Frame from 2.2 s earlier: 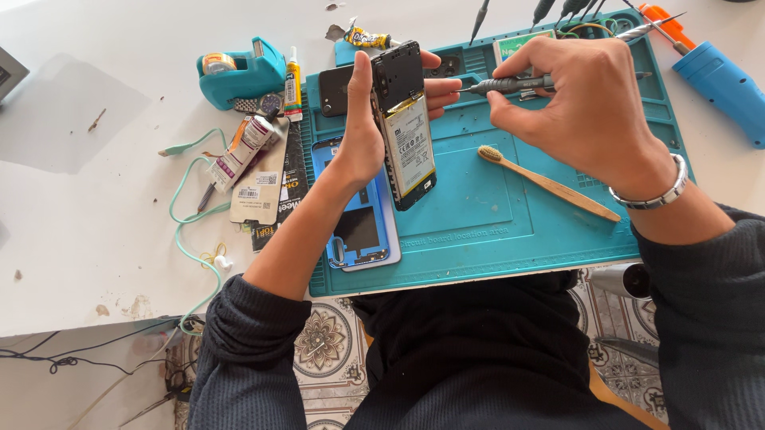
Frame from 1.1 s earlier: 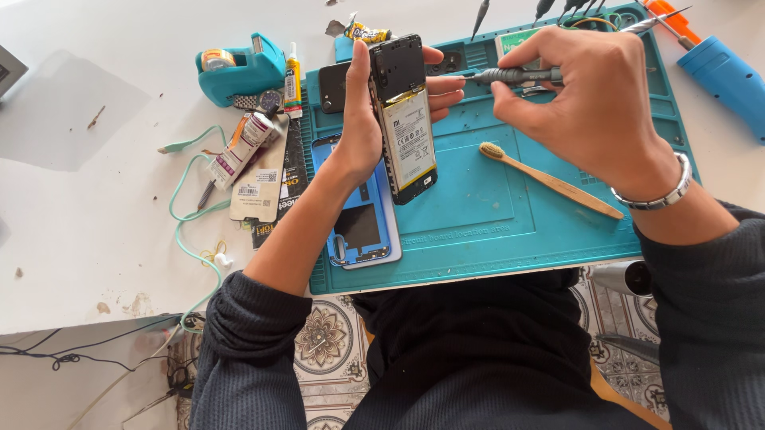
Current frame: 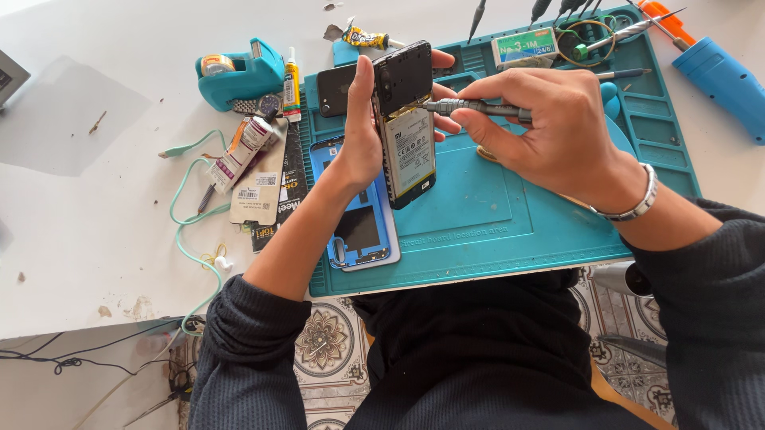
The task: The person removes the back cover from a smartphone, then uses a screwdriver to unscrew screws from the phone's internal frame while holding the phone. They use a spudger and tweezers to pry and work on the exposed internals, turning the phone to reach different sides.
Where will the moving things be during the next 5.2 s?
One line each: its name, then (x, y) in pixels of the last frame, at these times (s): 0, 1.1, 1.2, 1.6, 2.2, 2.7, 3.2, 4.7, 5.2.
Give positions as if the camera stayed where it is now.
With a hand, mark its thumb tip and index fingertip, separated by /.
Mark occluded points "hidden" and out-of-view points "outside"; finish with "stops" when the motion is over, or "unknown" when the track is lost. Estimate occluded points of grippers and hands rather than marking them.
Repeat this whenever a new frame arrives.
opened smartphone with battery: (405, 124) (403, 129) (403, 129) (402, 130) (400, 129) (400, 129) (397, 128) (398, 135) (394, 135)
grey precision screwdriver: (478, 109) (463, 102) (463, 103) (463, 105) (492, 92) (497, 90) (500, 85) (450, 133) (453, 125)
black plastic motherboard cover: (404, 74) (399, 76) (397, 75) (397, 78) (392, 77) (393, 76) (389, 75) (396, 85) (391, 84)
left hand: (355, 60)/(444, 62) (360, 64)/(434, 72) (358, 63)/(434, 72) (360, 65)/(435, 71) (346, 68)/(424, 72) (351, 69)/(431, 67) (345, 62)/(426, 68) (352, 70)/(432, 75) (346, 69)/(426, 76)
right hand: (458, 120)/(472, 101) (451, 131)/(455, 81) (456, 110)/(456, 85) (453, 132)/(456, 79) (481, 99)/(494, 79) (484, 101)/(500, 78) (488, 94)/(509, 79) (437, 144)/(456, 123) (445, 148)/(454, 72)

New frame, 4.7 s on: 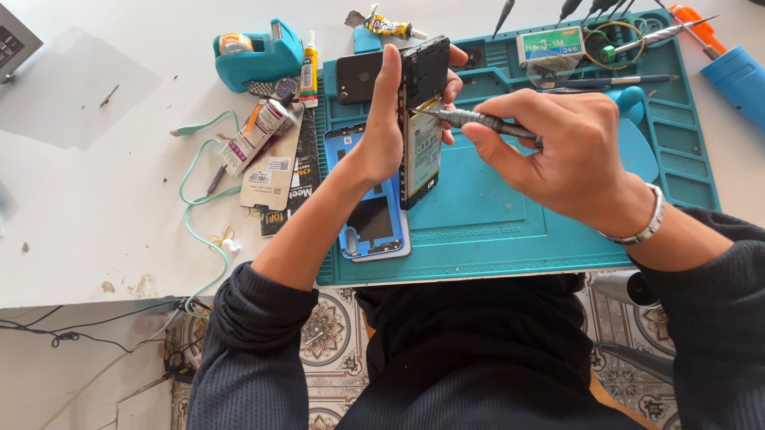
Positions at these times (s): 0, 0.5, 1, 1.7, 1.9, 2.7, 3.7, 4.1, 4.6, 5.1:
opened smartphone with battery: (423, 122) (419, 122) (414, 119) (419, 121) (418, 120) (421, 120) (414, 117) (410, 117) (409, 116) (419, 119)
grey precision screwdriver: (480, 122) (485, 113) (492, 99) (479, 105) (481, 104) (486, 106) (512, 90) (518, 74) (521, 70) (497, 85)
black plastic motherboard cover: (426, 69) (420, 68) (414, 63) (419, 65) (418, 64) (421, 65) (412, 59) (407, 60) (406, 59) (423, 69)
left hand: (383, 50)/(462, 61) (378, 48)/(455, 63) (372, 33)/(451, 60) (377, 39)/(455, 61) (376, 35)/(456, 59) (380, 47)/(455, 58) (371, 37)/(450, 55) (369, 30)/(443, 60) (366, 28)/(443, 60) (381, 41)/(473, 54)
right hand: (466, 132)/(487, 112) (475, 136)/(493, 57) (484, 111)/(497, 96) (473, 121)/(476, 96) (473, 118)/(476, 93) (473, 117)/(481, 60) (500, 103)/(514, 82) (512, 82)/(535, 67) (519, 78)/(533, 63) (490, 97)/(505, 73)

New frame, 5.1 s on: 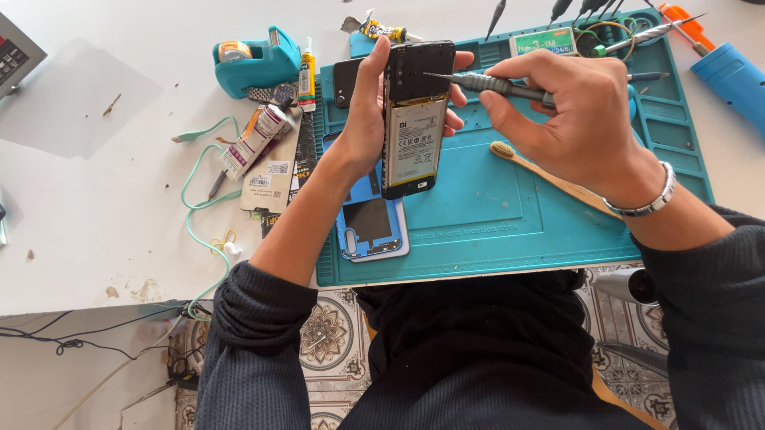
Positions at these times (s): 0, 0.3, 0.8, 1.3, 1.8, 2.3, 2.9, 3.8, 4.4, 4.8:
grey precision screwdriver: (493, 85) (494, 90) (470, 93) (492, 89) (492, 89) (496, 91) (494, 85) (515, 84) stops
left hand: (379, 43)/(469, 56) (390, 40)/(471, 64) (393, 50)/(467, 77) (384, 44)/(462, 73) (383, 45)/(463, 73) (386, 45)/(465, 73) (386, 42)/(462, 72) (377, 34)/(452, 60) stops
right hand: (485, 97)/(499, 73) (485, 102)/(503, 81) (503, 107)/(480, 101) (484, 110)/(490, 60) (482, 109)/(496, 82) (487, 113)/(501, 76) (494, 104)/(508, 48) (512, 96)/(522, 79) stops

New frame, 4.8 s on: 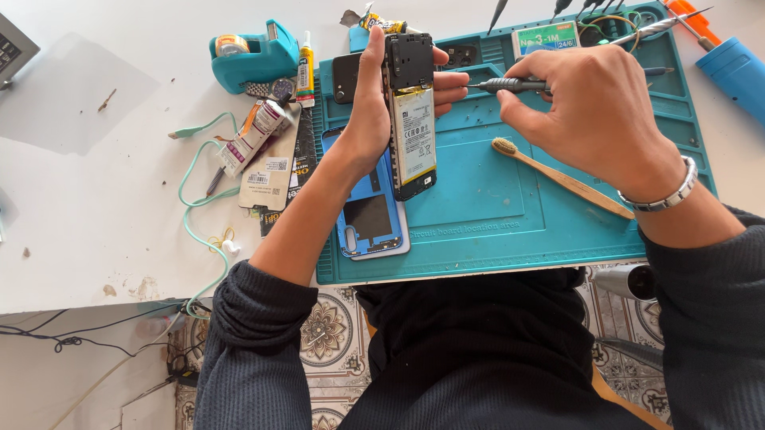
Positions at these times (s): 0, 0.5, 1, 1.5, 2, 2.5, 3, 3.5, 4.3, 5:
opened smartphone with battery: (411, 116) (409, 116) (417, 118) (425, 131) (433, 139) (435, 143) (438, 146) (445, 148) (442, 145) (437, 141)
grey precision screwdriver: (512, 85) (516, 78) (520, 65) (528, 71) (515, 85) (485, 105) (499, 106) (539, 92) (544, 77) (508, 73)
black plastic motherboard cover: (409, 60) (405, 61) (421, 70) (429, 84) (435, 97) (438, 103) (443, 100) hidden hidden hidden
left hand: (372, 29)/(446, 59) (369, 28)/(438, 64) (381, 42)/(465, 56) (389, 53)/(475, 68) (395, 60)/(474, 102) (399, 70)/(480, 79) (410, 73)/(472, 93) (433, 87)/(464, 94) (419, 77)/(458, 89) (404, 57)/(454, 89)
right hand: (504, 96)/(512, 75) (511, 91)/(522, 71) (515, 74)/(530, 58) (512, 73)/(532, 60) (510, 92)/(524, 74) (474, 120)/(490, 89) (492, 112)/(504, 95) (540, 113)/(540, 83) (529, 109)/(545, 68) (509, 87)/(515, 55)

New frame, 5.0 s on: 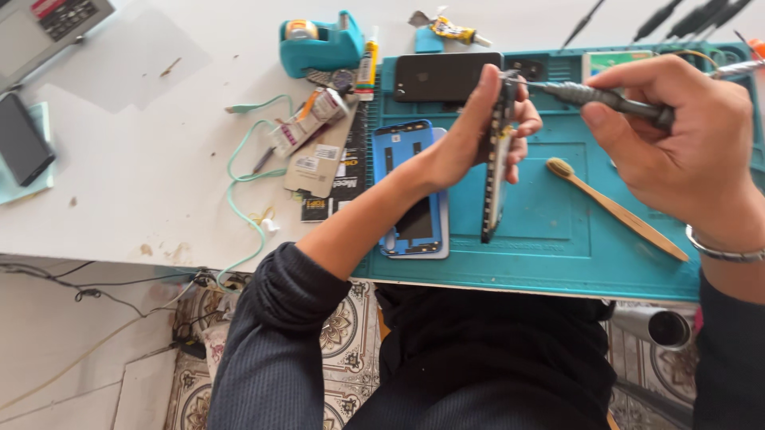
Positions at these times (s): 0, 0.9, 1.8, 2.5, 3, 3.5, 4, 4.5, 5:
opened smartphone with battery: (498, 156) (526, 165) (526, 150) (478, 122) (445, 91) (432, 89) stops
grey precision screwdriver: (594, 98) (644, 56) (629, 55) (638, 63) (628, 55) (670, 56) (564, 75) (594, 70) (497, 126)
black plastic motherboard cover: hidden hidden hidden (550, 90) (560, 98) (587, 101) (503, 152) (504, 165) (500, 163)
left hand: (484, 67)/(524, 106) (537, 121)/(554, 90) (567, 168)/(524, 92) (495, 94)/(503, 107) (426, 49)/(500, 43) (397, 32)/(478, 32) (396, 29)/(474, 24) stops
right hand: (593, 112)/(605, 80) (566, 121)/(621, 108) (588, 93)/(601, 88) (574, 88)/(619, 68) (576, 95)/(619, 79) (610, 77)/(648, 72) (529, 144)/(569, 120) (551, 127)/(588, 117) (503, 199)/(534, 148)

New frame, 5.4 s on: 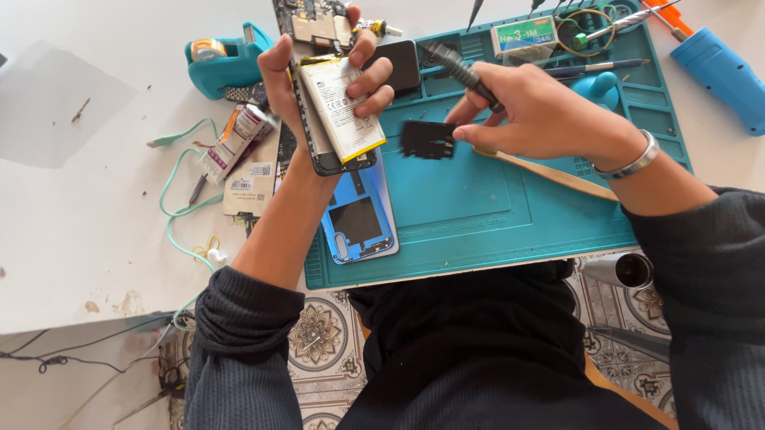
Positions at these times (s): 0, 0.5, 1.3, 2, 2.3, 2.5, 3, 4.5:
opened smartphone with battery: (327, 84) (324, 81) (316, 84) (355, 94) (380, 94) (400, 93) (412, 100) (406, 106)
grey precision screwdriver: (464, 75) (449, 80) (426, 87) (447, 66) (465, 52) (466, 51) (464, 53) (499, 58)
bamboo toothbrush: (547, 172) (602, 152) (611, 121) (611, 121) (611, 121) (611, 121) (611, 121) hidden
left hand: (278, 34)/(352, 12) (272, 30)/(352, 7) (247, 40)/outside (302, 53)/outside (334, 57)/(416, 39) (360, 55)/(426, 54) (433, 89)/(443, 65) (412, 57)/(438, 44)
right hand: (465, 138)/(481, 114) (534, 103)/(542, 70) (445, 160)/(464, 124) (423, 144)/(450, 119) (429, 137)/(465, 110) (425, 140)/(468, 106) (429, 159)/(473, 104) (502, 42)/(535, 73)

